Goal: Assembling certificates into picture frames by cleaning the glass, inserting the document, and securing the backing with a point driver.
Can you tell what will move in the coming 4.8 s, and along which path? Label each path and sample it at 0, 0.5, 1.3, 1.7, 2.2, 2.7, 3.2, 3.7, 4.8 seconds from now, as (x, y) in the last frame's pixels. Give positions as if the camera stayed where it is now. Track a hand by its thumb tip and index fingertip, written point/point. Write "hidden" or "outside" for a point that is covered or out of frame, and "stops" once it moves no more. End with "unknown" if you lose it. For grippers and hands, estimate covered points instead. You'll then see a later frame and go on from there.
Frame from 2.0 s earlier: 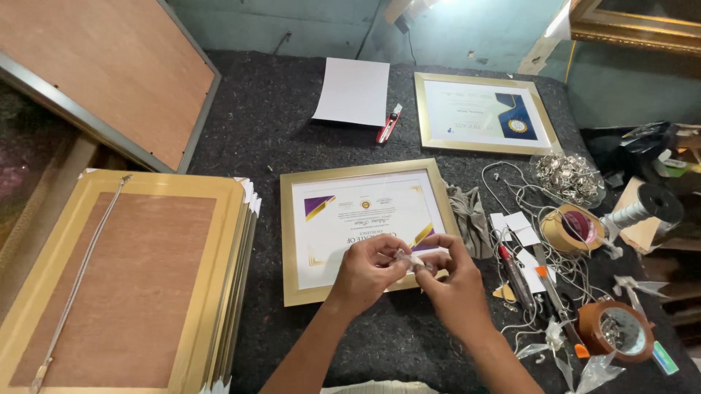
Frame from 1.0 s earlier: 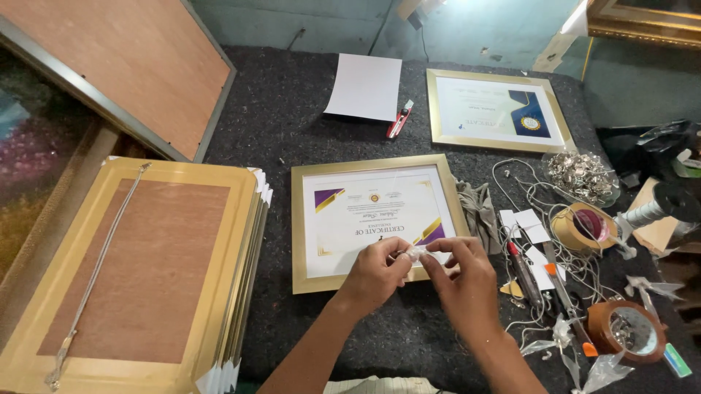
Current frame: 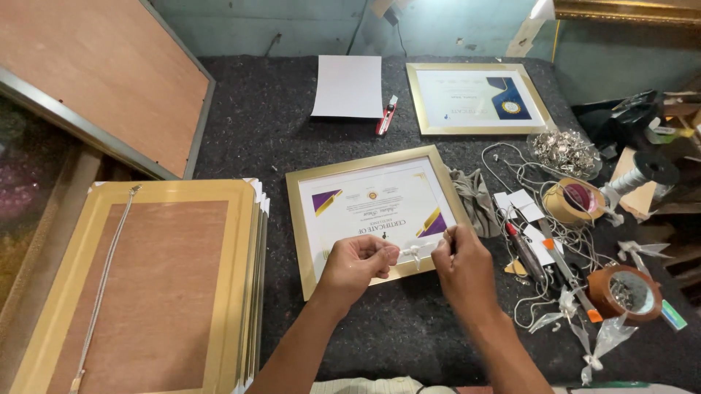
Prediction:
grey cleaning cloth: (475, 200) (475, 200) (475, 200) (478, 192) (499, 215) (433, 256) (451, 262) (453, 255) (506, 211)
small clear plastic scrap: (414, 251) (460, 247) hidden hidden hidden hidden hidden hidden hidden
left hand: (395, 248)/(395, 249) (430, 242)/(420, 221) (523, 213)/(571, 215) (381, 265)/(391, 248) (496, 246)/(461, 219) (429, 207)/(412, 240) (454, 216)/(439, 209) (440, 220)/(418, 224) (311, 226)/(313, 229)
right hand: (442, 242)/(447, 242) (447, 246)/(446, 250) (547, 250)/(525, 223) (504, 197)/(496, 187) (565, 182)/(498, 185) (504, 238)/(501, 231) (474, 226)/(455, 234) (475, 199)/(456, 213) (528, 207)/(516, 195)

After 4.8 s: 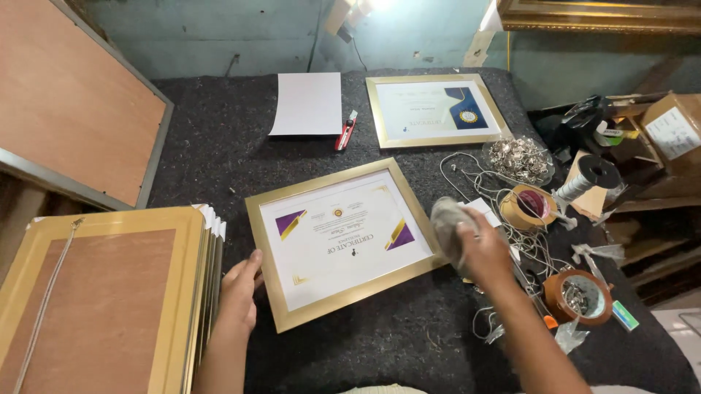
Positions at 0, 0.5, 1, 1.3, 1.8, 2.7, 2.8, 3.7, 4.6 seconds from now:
grey cleaning cloth: (450, 227) (394, 222) (268, 251) (395, 156) (349, 146) (400, 181) (408, 196) (410, 166) (423, 197)
left hand: (258, 253)/(263, 255) (248, 235)/(268, 216) (245, 225)/(283, 218) (252, 222)/(293, 219) (231, 227)/(281, 220) (266, 230)/(296, 229) stops
right hand: (465, 224)/(458, 211) (387, 238)/(391, 217) (273, 277)/(267, 261) (389, 160)/(400, 148) (343, 152)/(344, 142) (403, 194)/(403, 177) (409, 212)/(410, 197) (412, 174)/(407, 165) (442, 211)/(421, 195)

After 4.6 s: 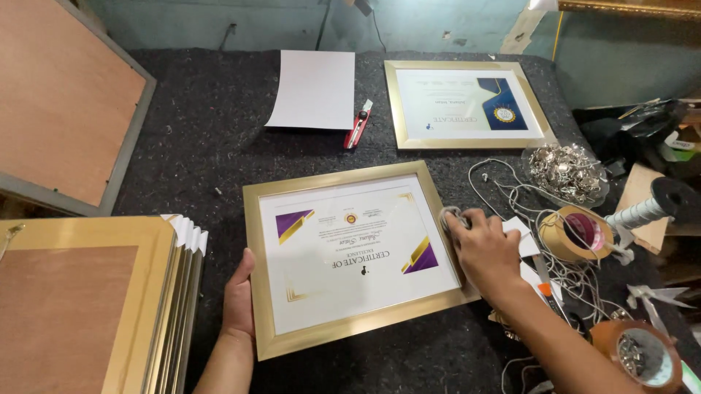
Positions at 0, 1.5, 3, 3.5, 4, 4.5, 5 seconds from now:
gold-framed certificate with purple corners: (356, 255) (355, 254) (344, 245) (347, 247) (350, 252) (352, 255) (348, 260)
grey cleaning cloth: (451, 219) (459, 263) (380, 165) (233, 193) (338, 322) (285, 342) (458, 282)
left hand: (249, 250)/(290, 244) (249, 249)/(291, 244) (244, 243)/(275, 238) (228, 239)/(267, 238) (219, 249)/(273, 236) (254, 254)/(284, 241) (248, 257)/(283, 243)
right hand: (474, 237)/(447, 214) (465, 288)/(454, 260) (378, 173)/(377, 164) (236, 211)/(228, 198) (338, 342)/(337, 333) (284, 358)/(285, 350) (455, 295)/(456, 289)

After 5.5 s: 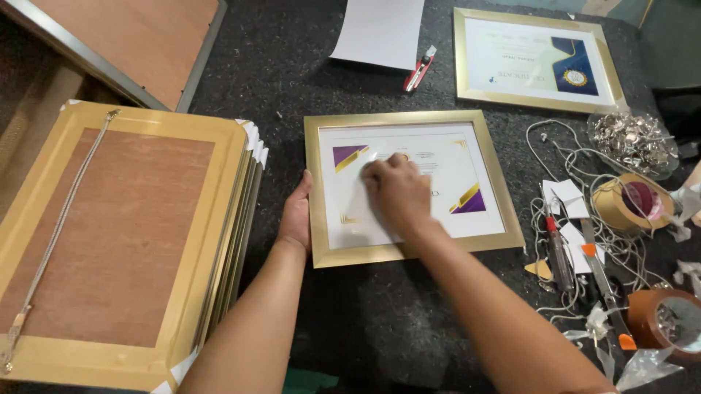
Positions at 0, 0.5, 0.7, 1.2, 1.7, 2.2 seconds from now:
grey cleaning cloth: (369, 173) (336, 237) (362, 201) (349, 226) (336, 221) (411, 111)
left hand: (314, 170)/(344, 170) (313, 166)/(345, 169) (315, 164)/(346, 168) (313, 163)/(343, 167) (311, 165)/(340, 169) (319, 171)/(323, 159)
right hand: (368, 182)/(369, 177) (337, 247)/(333, 245) (365, 206)/(361, 204) (354, 234)/(352, 235) (338, 230)/(336, 228) (405, 119)/(409, 115)

